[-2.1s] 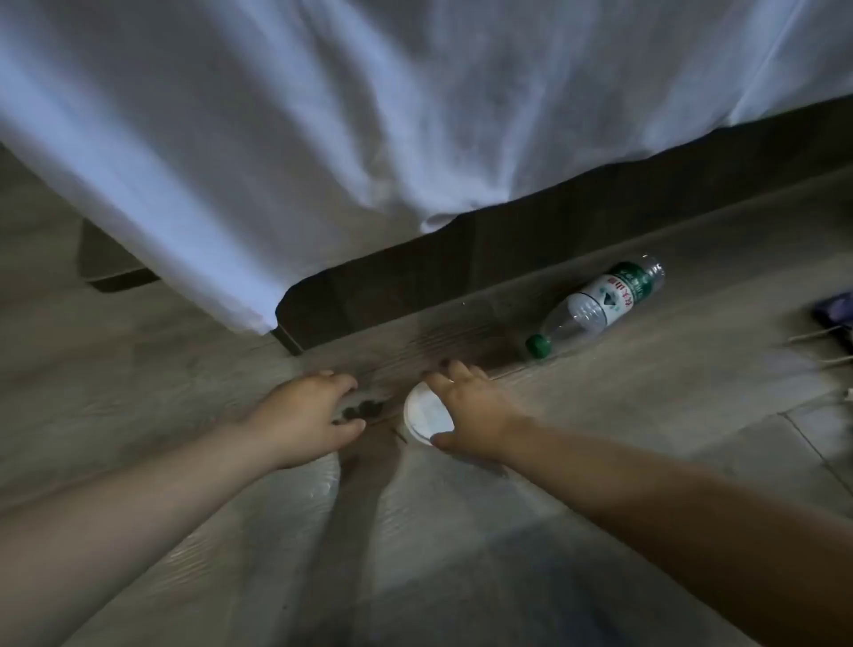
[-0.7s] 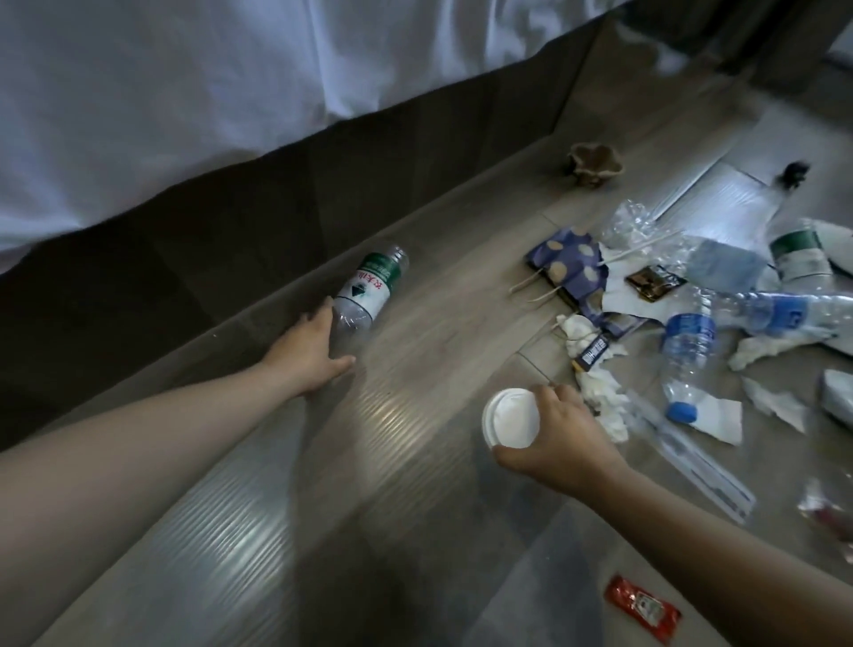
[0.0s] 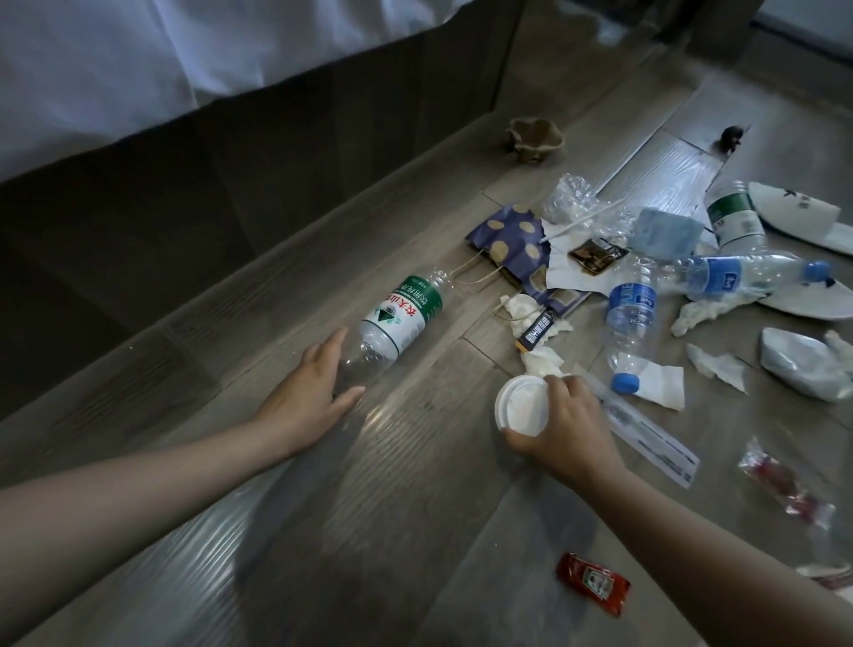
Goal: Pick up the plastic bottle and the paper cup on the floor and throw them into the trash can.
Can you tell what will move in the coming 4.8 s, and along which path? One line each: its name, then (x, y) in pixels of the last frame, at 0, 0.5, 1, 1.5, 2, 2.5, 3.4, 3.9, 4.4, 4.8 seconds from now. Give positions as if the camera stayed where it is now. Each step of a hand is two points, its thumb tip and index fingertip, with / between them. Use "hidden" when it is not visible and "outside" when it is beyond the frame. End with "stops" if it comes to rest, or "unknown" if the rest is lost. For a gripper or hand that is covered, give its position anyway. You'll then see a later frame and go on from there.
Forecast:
clear plastic bottle with green label: (395, 324) (386, 327) (393, 325) (376, 321) (378, 228) hidden hidden hidden hidden hidden
white round cup lid: (525, 408) (520, 440) (524, 426) (532, 401) (593, 364) hidden hidden hidden hidden hidden
crumpled white tissue: (542, 363) (542, 363) (542, 371) (550, 352) (658, 228) hidden hidden hidden hidden hidden
left hand: (364, 385)/(343, 321) (357, 386)/(337, 320) (363, 386)/(340, 321) (349, 382)/(337, 326) (337, 314)/(306, 264) unknown
right hand: (501, 429)/(542, 375) (501, 467)/(520, 394) (507, 451)/(528, 382) (509, 431)/(543, 367) (546, 386)/(608, 310) unknown

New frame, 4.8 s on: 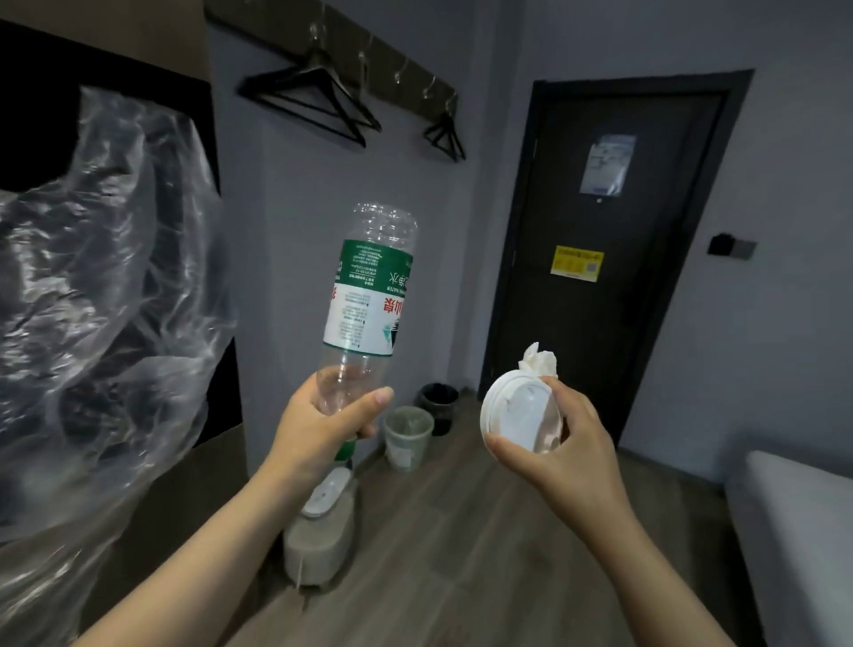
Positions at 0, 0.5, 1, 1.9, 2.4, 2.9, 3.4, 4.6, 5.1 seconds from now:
clear plastic bottle with green label: (367, 313) (424, 284) (467, 268) (449, 284) (438, 308) (427, 358) (415, 403) stops
white round cup lid: (520, 415) (503, 336) (517, 295) (483, 286) (478, 292) (467, 323) (451, 360) (440, 376) (436, 376)
crumpled white tissue: (538, 362) (524, 323) (527, 290) (488, 288) (477, 294) (465, 328) (452, 366) (445, 374) (443, 383)
left hand: (394, 399)/(371, 373) (433, 326)/(426, 322) (469, 298)/(460, 297) (453, 298)/(444, 302) (446, 317)/(434, 319) (439, 356)/(425, 360) (425, 397)/(415, 402) (421, 392)/(417, 394) (426, 380)/(421, 381)
right hand: (489, 440)/(523, 377) (492, 359)/(519, 329) (506, 314)/(523, 296) (476, 300)/(486, 291) (472, 302)/(476, 295) (463, 332)/(462, 329) (449, 368)/(449, 367) (438, 382)/(442, 376) (449, 373)/(449, 372)

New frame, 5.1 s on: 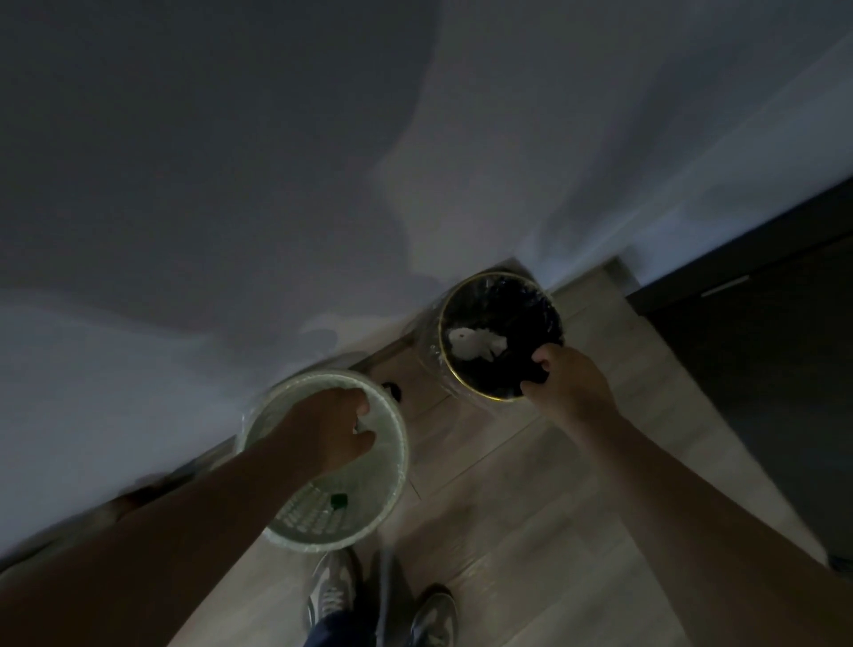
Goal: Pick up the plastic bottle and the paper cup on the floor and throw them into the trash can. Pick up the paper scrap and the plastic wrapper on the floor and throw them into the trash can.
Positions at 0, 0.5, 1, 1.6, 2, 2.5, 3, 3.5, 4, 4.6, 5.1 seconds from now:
left hand: (377, 427)/(369, 403) (189, 541)/(221, 341) unknown
right hand: (521, 381)/(533, 355) (824, 343)/(782, 258) unknown

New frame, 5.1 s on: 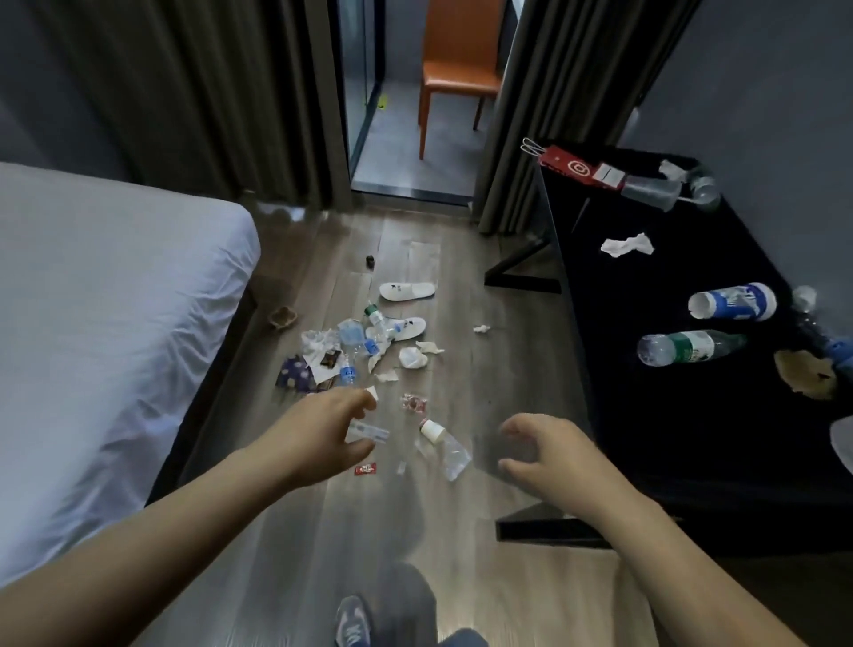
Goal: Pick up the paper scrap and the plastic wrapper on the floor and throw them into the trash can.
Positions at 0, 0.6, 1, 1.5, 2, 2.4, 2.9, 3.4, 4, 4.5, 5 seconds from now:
clear and red snack wrapper: (414, 403) (414, 403) (414, 403) (414, 403) (414, 403) (412, 402) (413, 401) (415, 401) (426, 424) stops
left hand: (381, 436)/(385, 399) (411, 357)/(407, 343) (395, 391)/(390, 380) (384, 426)/(382, 416) (383, 426)/(383, 415) (380, 429)/(380, 419) (382, 429)/(382, 418) (383, 431)/(383, 420) (387, 433)/(387, 422) (382, 435)/(382, 426) (380, 441)/(380, 432)
right hand: (496, 459)/(495, 429) (466, 344)/(467, 337) (447, 378)/(446, 372) (421, 411)/(422, 405) (418, 407)/(420, 400) (418, 403)/(420, 395) (420, 399)/(420, 391) (426, 397)/(422, 395) (422, 431)/(432, 407) (416, 449)/(427, 410) (420, 447)/(426, 415)

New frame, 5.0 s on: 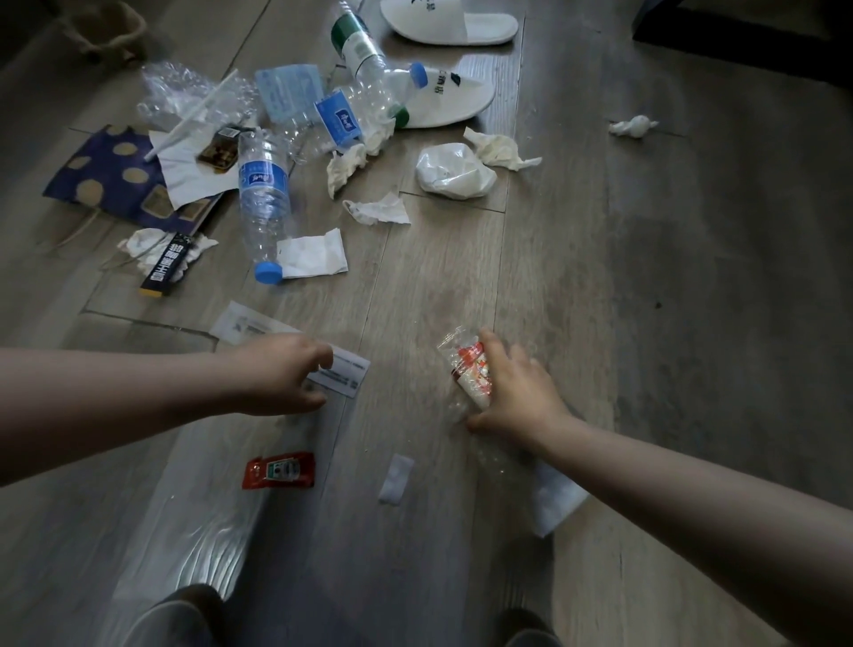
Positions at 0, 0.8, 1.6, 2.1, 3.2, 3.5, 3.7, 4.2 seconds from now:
clear and red snack wrapper: (468, 363) (508, 351) (461, 341) (459, 349) (465, 343) (475, 325) stops
white paper cup with red rim: (477, 383) (506, 369) (462, 363) (456, 370) (460, 361) (469, 338) stops
clear plastic bag: (544, 483) (546, 481) (507, 470) (503, 478) (502, 467) (502, 439) stops
small translucent white sachet: (396, 479) hidden (315, 368) (312, 366) hidden hidden hidden hidden
red ketchup packet: (279, 470) (279, 470) (279, 470) (279, 471) (308, 364) stops
small white tissue scrap: (377, 209) (377, 209) (377, 209) (377, 209) (377, 209) (377, 209) (377, 209) (358, 229)
left hand: (331, 393)/(338, 364) (414, 463)/(425, 438) (311, 348)/(304, 334) (285, 479)/(286, 424) (322, 330)/(326, 307) (365, 262)/(369, 234) (375, 239)/(384, 198) (339, 222)/(334, 224)
right hand: (462, 422)/(485, 325) (480, 412)/(504, 342) (449, 402)/(460, 337) (442, 409)/(453, 337) (442, 399)/(455, 330) (449, 371)/(463, 308) (452, 358)/(464, 296) (449, 363)/(462, 298)

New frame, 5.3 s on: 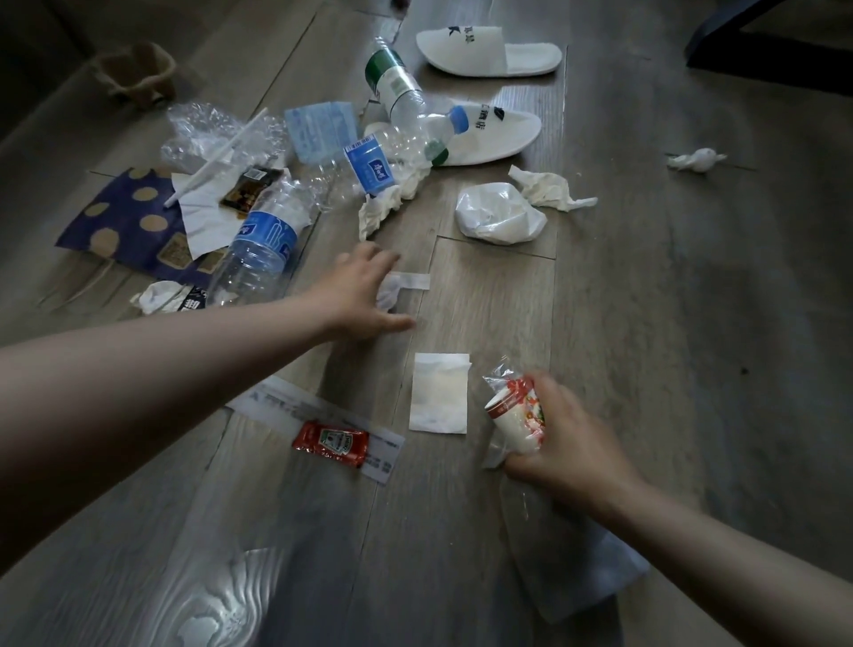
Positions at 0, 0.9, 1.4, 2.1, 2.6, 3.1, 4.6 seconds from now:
clear and red snack wrapper: (524, 400) (549, 411) (558, 414) (552, 415) (545, 422) (547, 408) hidden
white paper cup with red rim: (516, 418) (541, 425) (550, 429) (546, 436) (536, 440) (537, 425) hidden
clear plastic bag: (566, 555) (594, 574) (606, 583) (606, 594) (599, 599) (592, 584) hidden
red ketchup packet: (331, 442) (331, 442) (331, 442) (331, 442) (353, 422) (353, 387) hidden
folded white paper napkin: (440, 392) (440, 392) (448, 395) (341, 407) (348, 407) (338, 373) hidden
small white tissue scrap: (400, 285) (450, 343) (414, 362) (362, 389) (364, 385) hidden hidden
left hand: (415, 316)/(400, 251) (443, 356)/(446, 347) (456, 420)/(459, 359) (344, 436)/(358, 397) (345, 443)/(364, 392) (350, 412)/(361, 375) unknown
right hand: (498, 459)/(512, 379) (510, 471)/(533, 381) (530, 477)/(548, 389) (531, 484)/(546, 395) (522, 492)/(535, 398) (522, 478)/(535, 390) unknown

